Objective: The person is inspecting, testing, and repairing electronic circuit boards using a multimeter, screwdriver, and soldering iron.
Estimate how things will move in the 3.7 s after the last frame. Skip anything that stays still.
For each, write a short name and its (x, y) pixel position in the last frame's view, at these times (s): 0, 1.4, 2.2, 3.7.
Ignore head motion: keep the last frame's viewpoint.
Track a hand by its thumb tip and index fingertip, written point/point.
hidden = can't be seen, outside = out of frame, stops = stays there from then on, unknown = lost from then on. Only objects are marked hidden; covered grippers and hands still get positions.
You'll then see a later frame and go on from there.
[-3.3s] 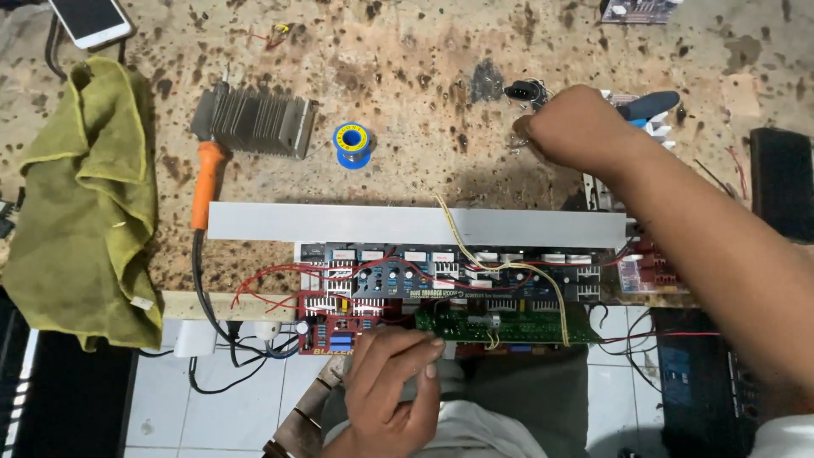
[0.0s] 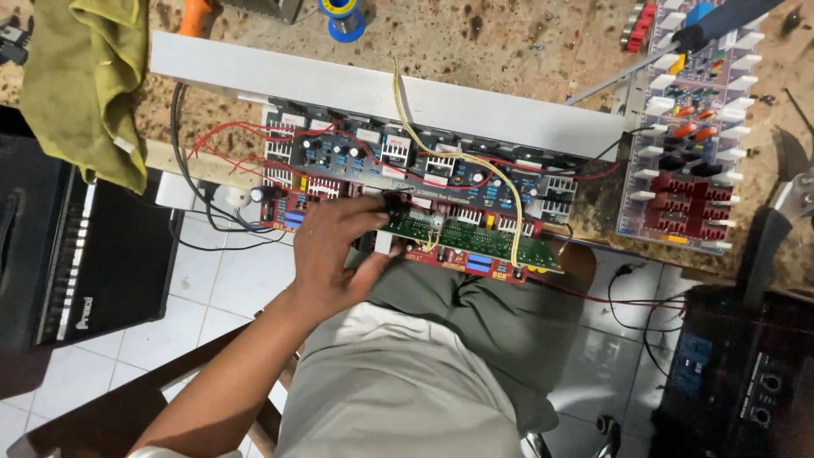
green and beige circuit board with yellow wire: (471, 238) (448, 231) (446, 237) (459, 241)
orange-handled soldering iron: (197, 15) (197, 15) (197, 15) (178, 12)
left hand: (392, 251)/(385, 221) (364, 240)/(353, 186) (362, 240)/(357, 183) (158, 66)/(154, 59)

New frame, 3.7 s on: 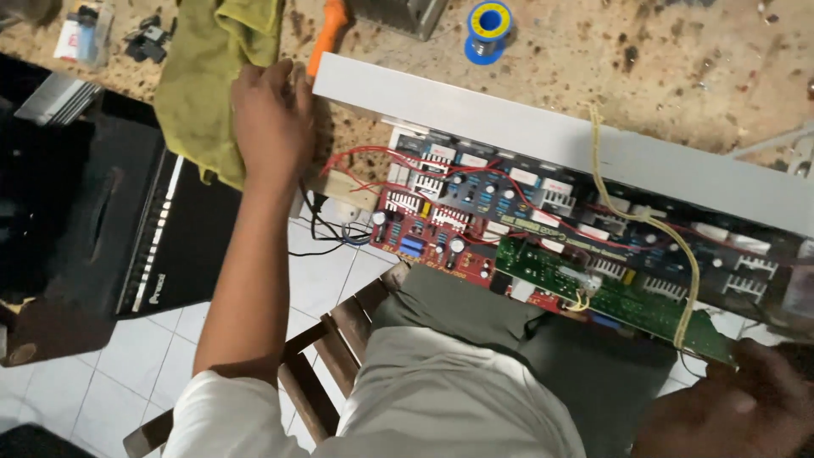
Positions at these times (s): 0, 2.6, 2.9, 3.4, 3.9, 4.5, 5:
green and beige circuit board with yellow wire: (610, 298) (605, 270) (602, 269) (603, 276) (606, 276) (613, 289) (642, 307)
orange-handled soldering iron: (331, 25) (678, 372) (680, 362) (678, 356) (728, 391) (806, 398) (795, 426)
left hand: (301, 77)/(295, 70) (511, 235)/(506, 251) (524, 228)/(478, 250) (523, 233)/(517, 252) (524, 232)/(512, 254) (517, 290)/(511, 263) (539, 317)/(539, 301)
right hand: (743, 383)/(748, 347) (727, 349)/(722, 381) (708, 320)/(731, 331) (716, 318)/(737, 369) (753, 332)/(786, 380) (703, 370)/(752, 399) (692, 382)/(743, 439)

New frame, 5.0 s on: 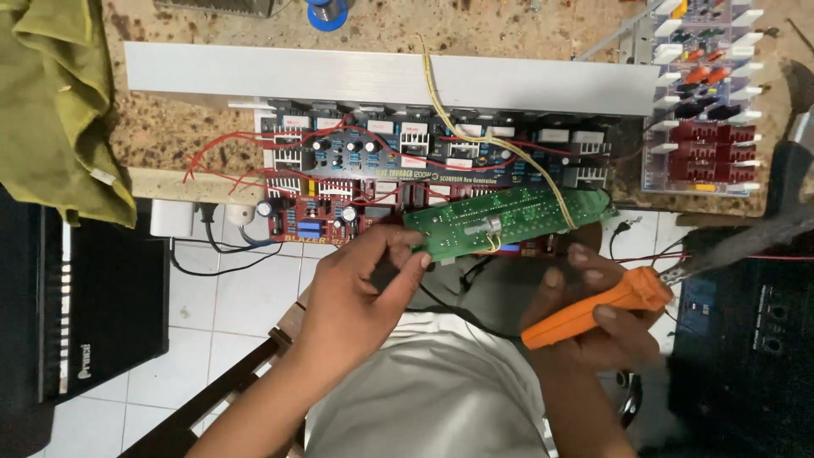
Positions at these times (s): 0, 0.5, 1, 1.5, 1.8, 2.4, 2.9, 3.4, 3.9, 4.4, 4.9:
green and beige circuit board with yellow wire: (506, 223) (509, 233) (504, 320) (512, 321) (519, 308) (489, 338) (457, 358) (458, 366) (454, 357) (448, 384) (413, 408)
orange-handled soldering iron: (649, 288) (719, 273) (730, 352) (750, 331) (769, 291) (746, 314) (707, 328) (709, 363) (688, 375) (641, 416) (604, 441)
left hand: (421, 260)/(420, 245) (419, 273)/(422, 248) (415, 298)/(417, 310) (445, 290)/(441, 292) (452, 299)/(461, 276) (394, 298)/(415, 279) (328, 301)/(368, 278) (318, 292)/(355, 302) (294, 297)/(336, 318) (296, 320)/(364, 304) (243, 352)/(349, 372)
right hand: (562, 278)/(603, 311) (614, 258)/(671, 292) (614, 330)/(698, 368) (723, 364)/(749, 313) (757, 320)/(781, 272) (648, 324)/(723, 336) (600, 329)/(691, 363) (612, 361)/(693, 394) (679, 407)/(664, 365) (522, 388)/(645, 424) (502, 385)/outside

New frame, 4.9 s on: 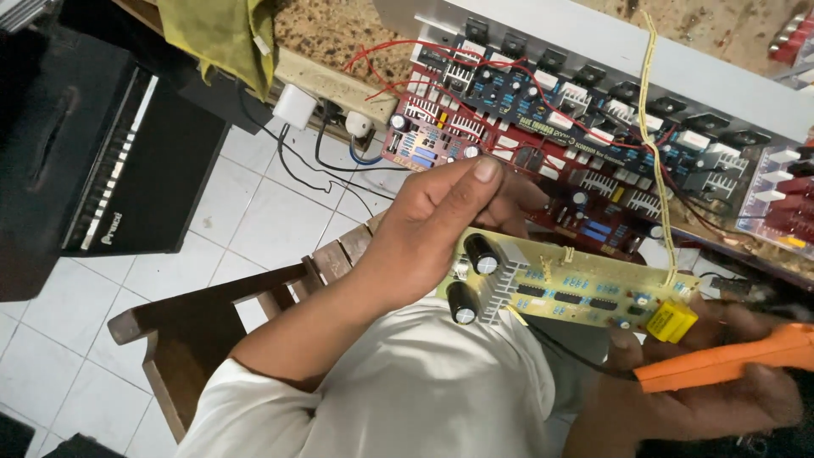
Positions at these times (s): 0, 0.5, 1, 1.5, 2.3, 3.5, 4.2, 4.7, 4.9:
green and beige circuit board with yellow wire: (570, 285) (569, 282) (590, 276) (629, 256) (619, 262) (597, 244) (578, 245) (564, 238) (586, 234)
orange-handled soldering iron: (738, 359) (742, 360) (762, 366) (810, 372) (769, 410) outside (782, 379) (791, 354) outside
left hand: (489, 167)/(526, 237) (487, 176)/(537, 205) (478, 194)/(548, 185) (522, 270)/(551, 146) (543, 268)/(541, 123) (513, 223)/(512, 122) (504, 228)/(497, 130) (490, 224)/(487, 127) (489, 223)/(482, 117)
right hand: (620, 312)/(748, 366) (627, 328)/(737, 362) (650, 321)/(742, 362) (671, 331)/(770, 375) (762, 412)/(769, 371) (642, 342)/(750, 402) (609, 341)/(725, 388) (710, 375)/(766, 327) (642, 334)/(773, 376)

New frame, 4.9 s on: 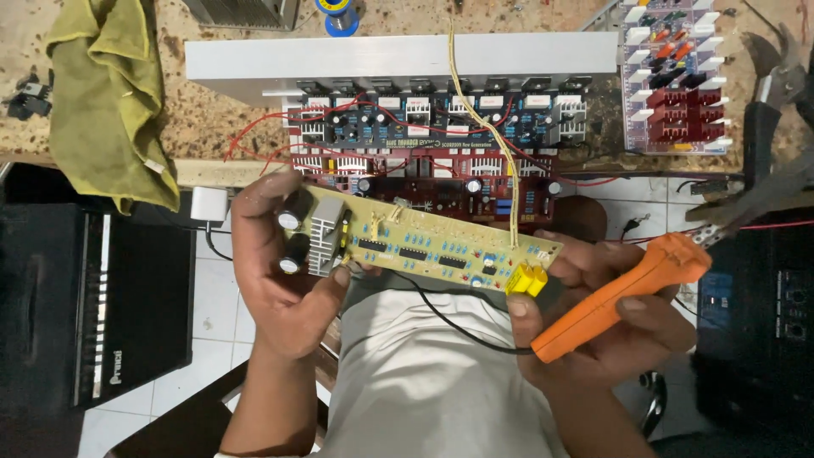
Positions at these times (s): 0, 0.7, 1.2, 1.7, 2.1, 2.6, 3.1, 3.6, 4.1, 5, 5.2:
green and beige circuit board with yellow wire: (424, 242) (425, 236) (436, 245) (435, 242) (442, 242) (444, 220) (445, 226) (442, 230) (447, 232) (447, 239) (449, 242)
orange-handled soldering iron: (665, 265) (659, 255) (661, 262) (648, 246) (656, 263) (645, 253) (660, 250) (655, 256) (656, 277) stops
left hand: (336, 266)/(293, 181) (346, 266)/(307, 155) (358, 277)/(352, 245) (378, 286)/(373, 274) (374, 280)/(367, 266) (373, 246)/(362, 201) (374, 252)/(366, 192) (362, 258)/(358, 196) (363, 257)/(362, 197) (367, 283)/(358, 215) (370, 282)/(362, 196)
right hand: (525, 304)/(623, 305) (522, 292)/(614, 289) (559, 275)/(625, 263) (555, 246)/(611, 260) (614, 267)/(630, 244) (591, 273)/(638, 265) (658, 286)/(653, 264) (605, 267)/(662, 260) (591, 249)/(667, 274) (580, 263)/(653, 269) (588, 270)/(659, 271)

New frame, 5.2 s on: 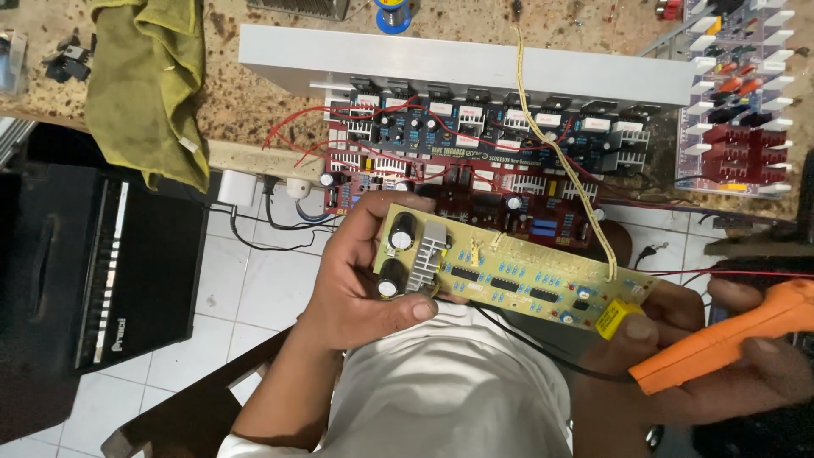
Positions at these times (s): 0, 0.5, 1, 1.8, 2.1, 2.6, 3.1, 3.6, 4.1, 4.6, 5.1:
green and beige circuit board with yellow wire: (513, 270) (514, 275) (506, 280) (505, 283) (500, 282) (494, 282) (491, 283) stops
orange-handled soldering iron: (740, 333) (721, 359) (719, 355) (708, 351) (705, 347) (712, 338) (719, 332) (708, 336) (714, 334) (733, 321) (733, 322)
left hand: (429, 303)/(422, 209) (462, 269)/(413, 214) (442, 247)/(411, 229) (441, 248)/(413, 227) (441, 250)/(412, 224) (435, 251)/(407, 223) (432, 255)/(400, 228) (393, 259)/(402, 227) (373, 254)/(396, 227) (367, 242)/(395, 218) (377, 238)/(401, 220)
right hand: (657, 317)/(747, 333) (733, 317)/(644, 310) (738, 347)/(707, 304) (619, 313)/(621, 313) (629, 315)/(714, 358) (627, 330)/(685, 348) (710, 350)/(709, 297) (618, 317)/(691, 349) (657, 352)/(701, 358) (596, 331)/(693, 353) (640, 365)/(702, 361)

